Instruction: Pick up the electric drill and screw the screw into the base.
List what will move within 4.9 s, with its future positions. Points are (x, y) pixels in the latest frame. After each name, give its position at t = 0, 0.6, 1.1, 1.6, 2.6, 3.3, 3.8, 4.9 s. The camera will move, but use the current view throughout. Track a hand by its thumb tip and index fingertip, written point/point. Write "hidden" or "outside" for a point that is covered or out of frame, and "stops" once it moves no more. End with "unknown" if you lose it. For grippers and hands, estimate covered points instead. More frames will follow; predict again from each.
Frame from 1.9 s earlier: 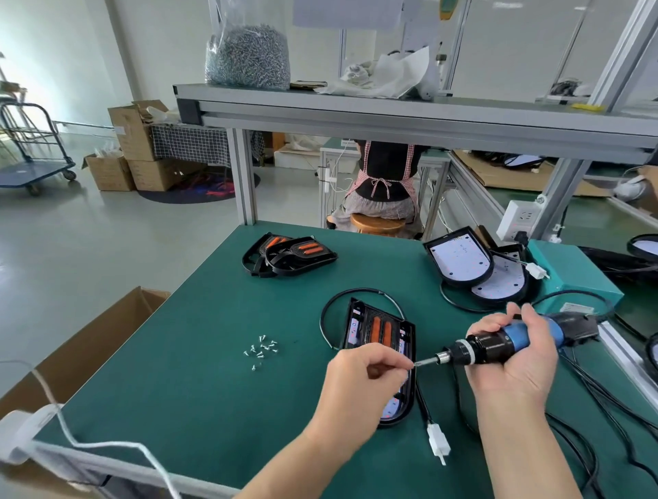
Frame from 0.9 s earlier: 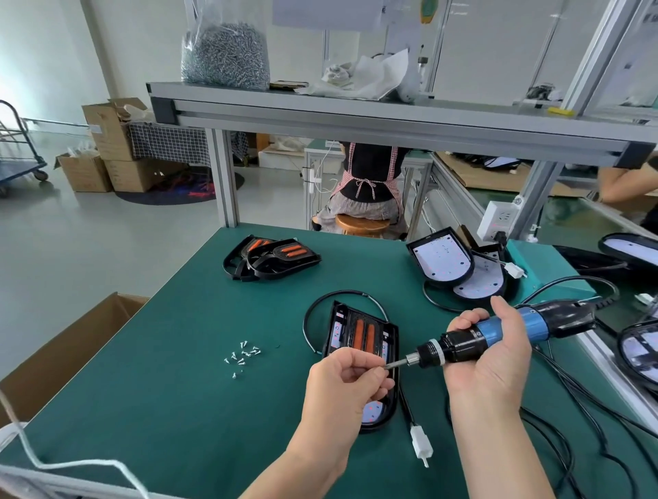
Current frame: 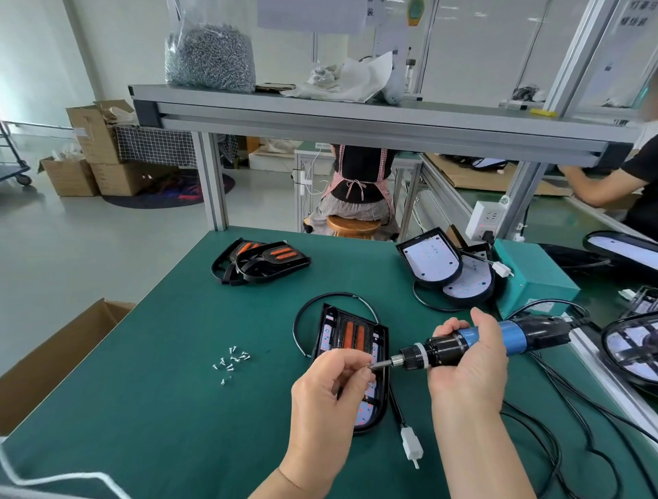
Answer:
blue and black electric screwdriver: (478, 342) (479, 319) (438, 254) (397, 241) (385, 240) (364, 242) (459, 251) (430, 322)
assembled black lamp with orange strips: (352, 352) (352, 352) (353, 364) (349, 360) (348, 361) (347, 364) (349, 365) (356, 370)
small silver screw: (369, 367) (365, 352) (347, 314) (334, 315) (330, 316) hidden hidden hidden
left hand: (363, 374)/(374, 358) (344, 340)/(317, 309) (352, 345)/(329, 329) (352, 341)/(332, 325) (349, 344)/(339, 330) (346, 344)/(332, 334) (349, 342)/(334, 346) (347, 334)/(307, 351)
right hand: (467, 306)/(478, 318) (465, 286)/(475, 294) (417, 237)/(431, 239) (374, 230)/(388, 226) (358, 236)/(372, 228) (334, 242)/(342, 248) (430, 232)/(445, 237) (435, 366)/(426, 330)

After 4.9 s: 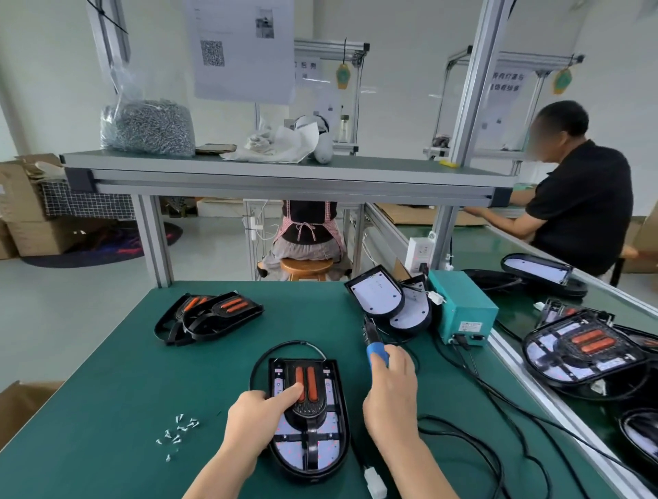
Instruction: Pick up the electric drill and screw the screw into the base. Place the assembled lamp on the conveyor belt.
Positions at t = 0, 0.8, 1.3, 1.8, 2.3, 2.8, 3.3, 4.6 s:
assembled black lamp with orange strips: (307, 416) (310, 423) (306, 423) (311, 424) (341, 397) (501, 339) hidden hidden
left hand: (301, 380)/(261, 405) (305, 394)/(307, 414) (304, 393)/(314, 409) (280, 374)/(296, 402) (257, 385)/(272, 406) (262, 383)/(273, 408) unknown
right hand: (389, 398)/(377, 364) (323, 377)/(303, 391) (310, 398)/(301, 402) (314, 399)/(303, 402) (350, 372)/(342, 369) (509, 327)/(493, 313) unknown

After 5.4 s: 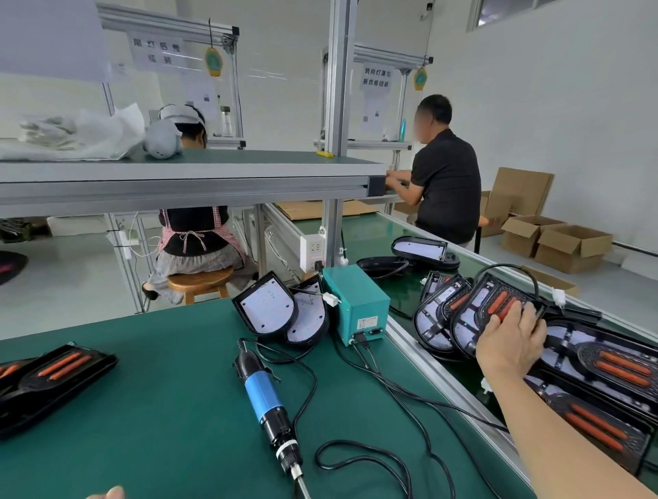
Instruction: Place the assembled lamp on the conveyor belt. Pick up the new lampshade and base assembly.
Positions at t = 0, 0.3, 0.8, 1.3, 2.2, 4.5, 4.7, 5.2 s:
black lampshade frame with orange strips: (49, 383) (49, 383) (49, 383) (49, 383) (49, 383) (49, 383) (49, 383) (72, 392)

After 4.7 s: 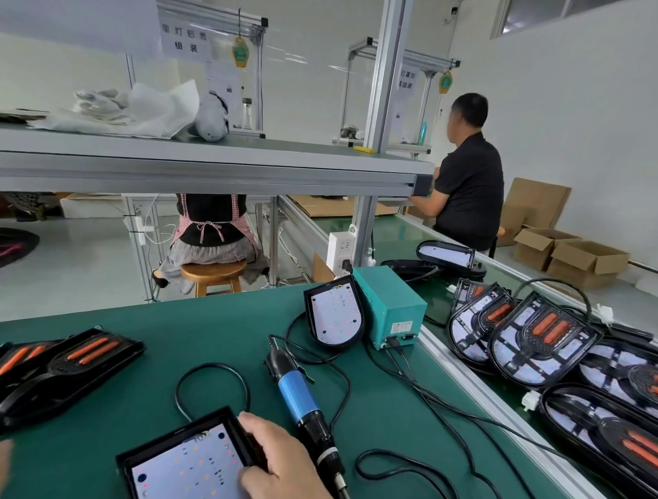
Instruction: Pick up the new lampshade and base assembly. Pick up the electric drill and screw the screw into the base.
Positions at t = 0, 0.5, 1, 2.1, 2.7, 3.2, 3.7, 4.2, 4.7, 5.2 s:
blue and black electric screwdriver: (299, 398) (299, 398) (299, 398) (299, 398) (299, 398) (292, 395) (335, 377) (315, 385) (304, 385) (301, 385)
black lampshade frame with orange strips: (15, 367) hidden hidden (213, 493) (194, 496) (200, 489) stops
black lampshade frame with orange strips: (72, 371) (96, 382) (121, 393) stops

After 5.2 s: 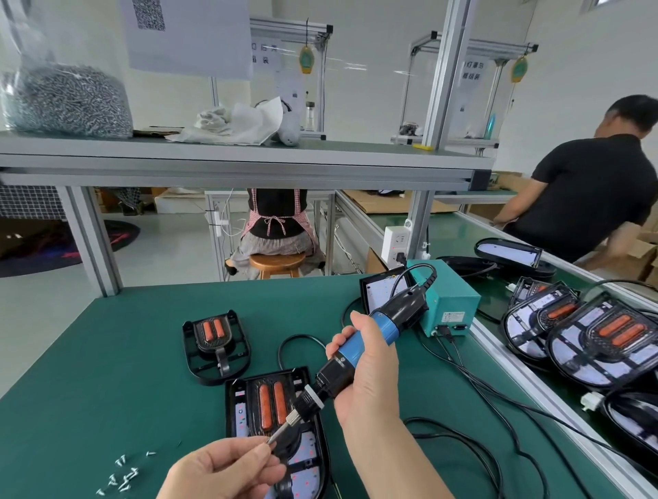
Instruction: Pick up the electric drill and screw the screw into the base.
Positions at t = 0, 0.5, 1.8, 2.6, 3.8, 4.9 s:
blue and black electric screwdriver: (359, 347) (360, 350) (349, 348) (345, 348) (367, 288) (335, 284)
small silver screw: (269, 443) (267, 446) (262, 430) (264, 420) (306, 377) (301, 383)
left hand: (277, 466)/(280, 468) (275, 464)/(278, 461) (267, 454)/(271, 440) (281, 436)/(275, 415) (284, 419)/(246, 389) (284, 416)/(243, 385)
right hand: (344, 315)/(355, 319) (344, 320)/(355, 322) (334, 319)/(342, 325) (330, 320)/(339, 325) (345, 273)/(357, 272) (310, 286)/(322, 281)

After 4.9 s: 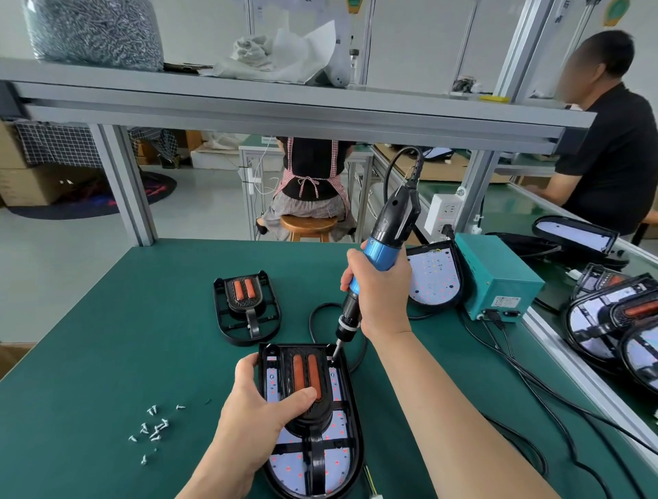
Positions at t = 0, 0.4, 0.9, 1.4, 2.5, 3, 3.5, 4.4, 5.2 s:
blue and black electric screwdriver: (379, 255) (374, 263) (432, 220) (441, 298) (496, 348) (507, 347) (509, 352) (445, 309) (411, 320)
small silver screw: hidden hidden hidden hidden (256, 398) (327, 444) (328, 438) (343, 435) (345, 443)
left hand: (313, 390)/(272, 351) (319, 394)/(278, 354) (318, 377)/(293, 359) (180, 387)/(188, 379) (243, 405)/(255, 405) (336, 468)/(341, 447) (332, 454)/(340, 440) (298, 410)/(248, 377) (304, 403)/(271, 386)
right hand: (351, 255)/(364, 251) (342, 265)/(351, 260) (411, 188)/(405, 176) (408, 269)/(412, 246) (471, 302)/(482, 303) (477, 297)/(493, 302) (469, 299)/(494, 319) (410, 285)/(429, 286) (371, 303)/(389, 296)

